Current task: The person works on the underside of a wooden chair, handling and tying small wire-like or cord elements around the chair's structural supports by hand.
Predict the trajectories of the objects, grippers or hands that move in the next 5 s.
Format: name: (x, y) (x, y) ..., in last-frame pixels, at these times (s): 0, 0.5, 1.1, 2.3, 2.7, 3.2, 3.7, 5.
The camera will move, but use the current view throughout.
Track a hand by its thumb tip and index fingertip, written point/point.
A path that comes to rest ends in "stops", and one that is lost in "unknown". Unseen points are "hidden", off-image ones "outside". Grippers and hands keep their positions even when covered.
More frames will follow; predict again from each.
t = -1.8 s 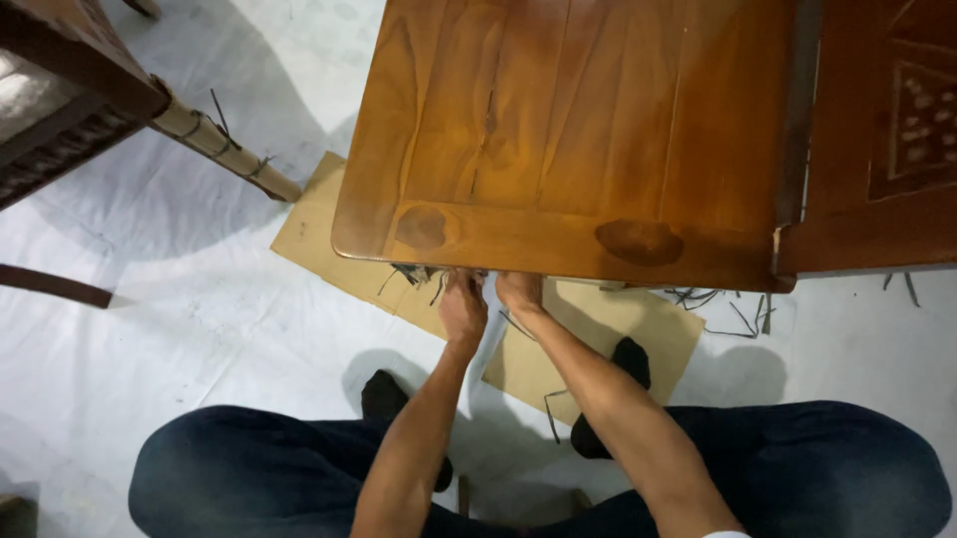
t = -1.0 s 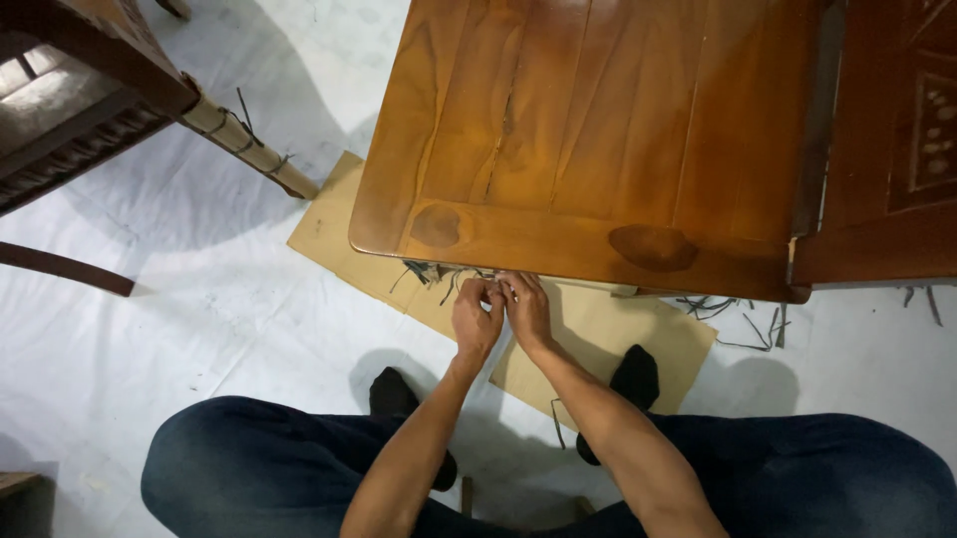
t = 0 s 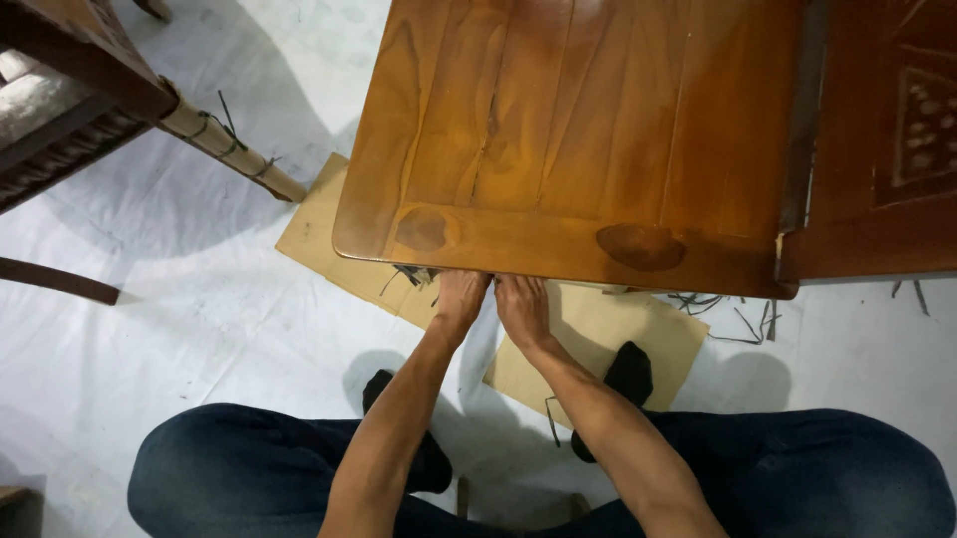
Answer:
wooden chair: (646, 134) (646, 134) (646, 134) (646, 134) (646, 134) (646, 134) (646, 134) (656, 108)
left hand: (489, 266)/(480, 276) (490, 272)/(479, 281) (490, 270)/(480, 277) (489, 277)/(482, 279) (491, 279)/(481, 279) (488, 276)/(479, 279) (414, 290)/(386, 273) (418, 235)/(407, 225)
right hand: (502, 283)/(499, 272) (508, 269)/(507, 272) (497, 275)/(495, 279) (495, 276)/(494, 277) (494, 275)/(495, 275) (502, 278)/(502, 275) (656, 300)/(716, 299) (681, 262)/(708, 260)

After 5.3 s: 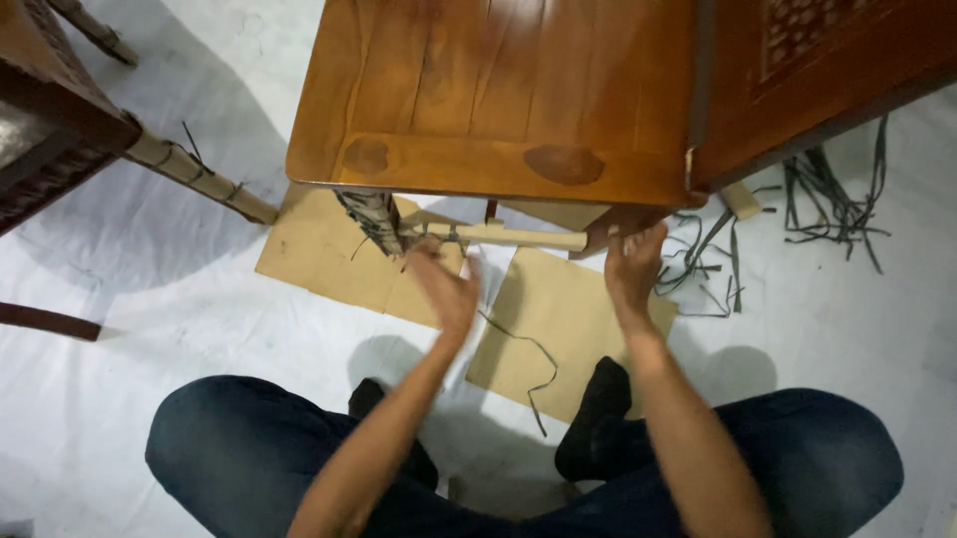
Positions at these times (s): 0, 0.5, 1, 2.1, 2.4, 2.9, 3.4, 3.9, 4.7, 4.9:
cardboard sheet: (565, 332) (573, 335) (575, 327) (575, 300) stops
bunch of dark cords: (688, 257) (688, 257) (688, 257) (688, 257) (688, 257) (688, 257) (688, 257) (713, 255) (593, 286) (576, 300)
left hand: (464, 248)/(419, 240) (578, 193)/(593, 159) (585, 156)/(600, 126) (557, 225)/(582, 190) (520, 264)/(530, 224) (509, 363)/(513, 333) (498, 378)/(501, 354) (521, 379)/(526, 360) (531, 361)/(529, 331) (528, 363)/(518, 335)
right hand: (616, 232)/(644, 218) (550, 422)/(570, 409) (583, 387)/(574, 395) (564, 353)/(556, 363) (556, 347)/(555, 348) (546, 336)/(545, 334) (606, 286)/(607, 285) (667, 260)/(683, 251) (569, 316)/(580, 307) (547, 342)/(553, 337)

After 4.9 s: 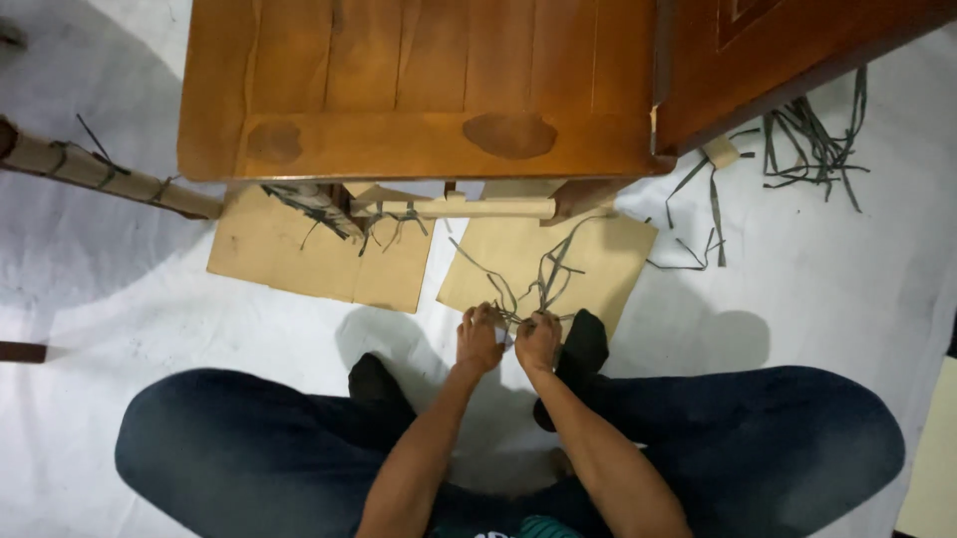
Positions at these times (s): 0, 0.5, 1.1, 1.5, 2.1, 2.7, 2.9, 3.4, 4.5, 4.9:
dark cord: (499, 281) (482, 292) (493, 287) (487, 289) (465, 284) (456, 268) (452, 260) (455, 257) (447, 253) (437, 231)
bunch of dark cords: (550, 278) (502, 305) stops
left hand: (506, 346)/(494, 317) (472, 318)/(471, 316) (433, 306)/(436, 288) (485, 308)/(483, 290) (451, 282)/(451, 274) (434, 268)/(437, 272) (414, 257)/(421, 261) (427, 254)/(429, 259) (432, 239)/(437, 238) (426, 239)/(431, 236)
right hand: (524, 322)/(531, 316) (518, 325)/(523, 296) (494, 283)/(490, 286) (492, 295)/(489, 299) (475, 293)/(477, 303) (477, 272)/(479, 281) (475, 264)/(475, 275) (479, 245)/(480, 255) (444, 262)/(449, 255) (445, 186)/(452, 194)

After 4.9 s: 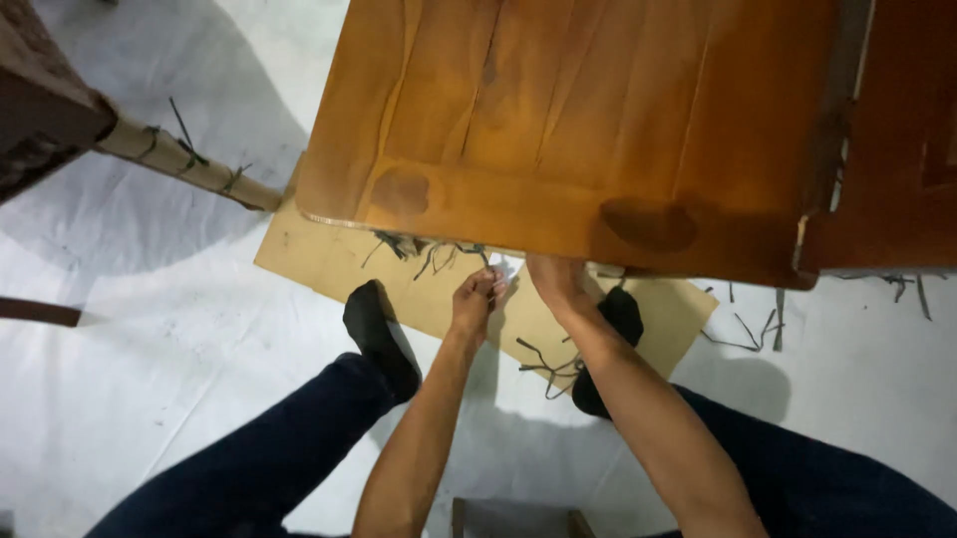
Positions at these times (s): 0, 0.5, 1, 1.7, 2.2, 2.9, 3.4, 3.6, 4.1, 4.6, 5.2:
dark cord: (505, 271) (499, 265) (492, 260) (500, 259) (498, 261) (497, 257) (495, 256) (496, 256) (501, 259) (493, 258) (489, 256)
left hand: (489, 274)/(494, 271) (491, 260)/(490, 257) (496, 264)/(496, 273) (493, 278)/(499, 279) (501, 268)/(501, 275) (497, 261)/(499, 254) (506, 261)/(499, 258) (504, 257)/(500, 261) stops
right hand: (533, 234)/(539, 243) (520, 235)/(521, 241) (509, 261)/(506, 266) (520, 250)/(502, 248) (508, 255)/(508, 257) (510, 252)/(517, 253) (509, 246)/(510, 254) (525, 247)/(516, 239) (527, 236)/(526, 229) (531, 248)/(504, 235) (520, 253)/(506, 245)

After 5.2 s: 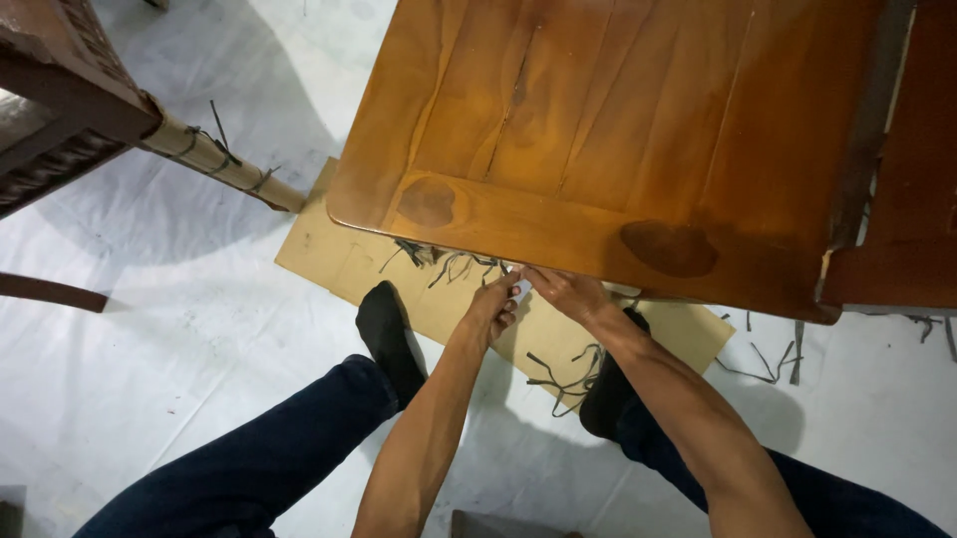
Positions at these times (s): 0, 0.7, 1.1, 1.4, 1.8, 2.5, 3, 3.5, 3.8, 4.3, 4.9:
dark cord: (504, 271) (503, 270) (504, 270) (502, 269) (496, 268) (506, 270) (521, 252) stops
dark cord: hidden hidden hidden hidden hidden hidden (543, 363) (545, 362) (551, 344) (562, 292) (552, 297)
left hand: (515, 272)/(520, 280) (518, 273)/(519, 286) (517, 275)/(521, 281) (514, 271)/(516, 276) (506, 269)/(509, 273) (515, 287)/(515, 288) (497, 366)/(493, 364) (499, 373)/(498, 372) (501, 362)/(501, 364) (539, 295)/(552, 280) (563, 269)/(562, 270)
right hand: (535, 269)/(523, 260) (530, 266)/(527, 271) (527, 266)/(527, 273) (531, 269)/(530, 270) (544, 266)/(539, 262) (553, 257)/(554, 266) (578, 362)/(576, 360) (554, 368)/(562, 373) (550, 354)/(556, 358) (562, 294)/(560, 296) (564, 278)/(556, 271)

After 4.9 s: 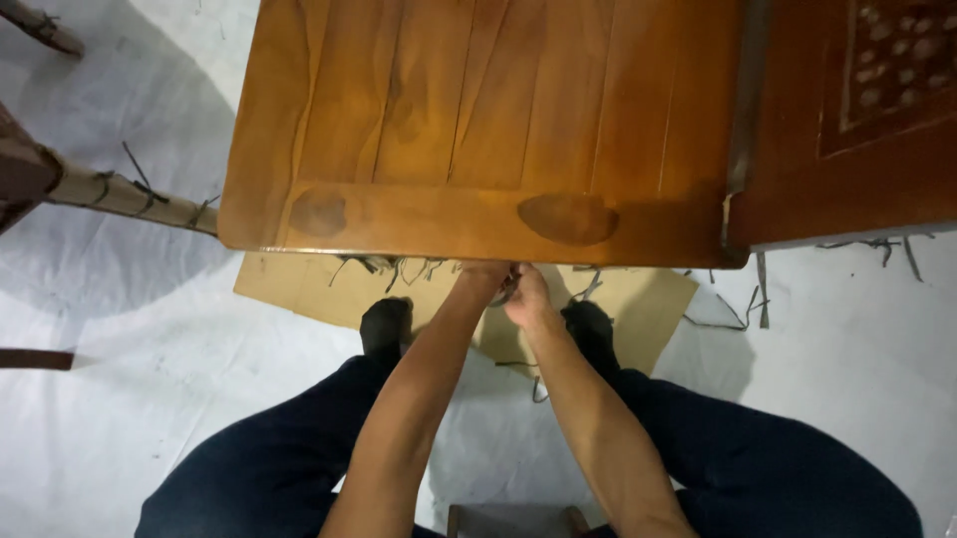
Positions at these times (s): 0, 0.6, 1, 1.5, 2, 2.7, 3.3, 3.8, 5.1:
dark cord: (508, 284) (509, 278) (504, 247) (488, 256) hidden hidden (504, 270) (502, 263) (500, 275)
left hand: (505, 256)/(506, 257) (511, 253)/(503, 261) (494, 248)/(493, 251) (489, 247)/(491, 254) (496, 245)/(500, 253) (495, 233)/(498, 237) (494, 257)/(493, 259) (489, 256)/(486, 255) (477, 222)/(468, 219)
right hand: (519, 263)/(512, 257) (507, 273)/(497, 277) (510, 258)/(514, 269) (516, 254)/(519, 257) (530, 243)/(537, 224) (514, 265)/(516, 251) (521, 273)/(514, 272) (508, 289)/(503, 278) (504, 290)/(501, 288)

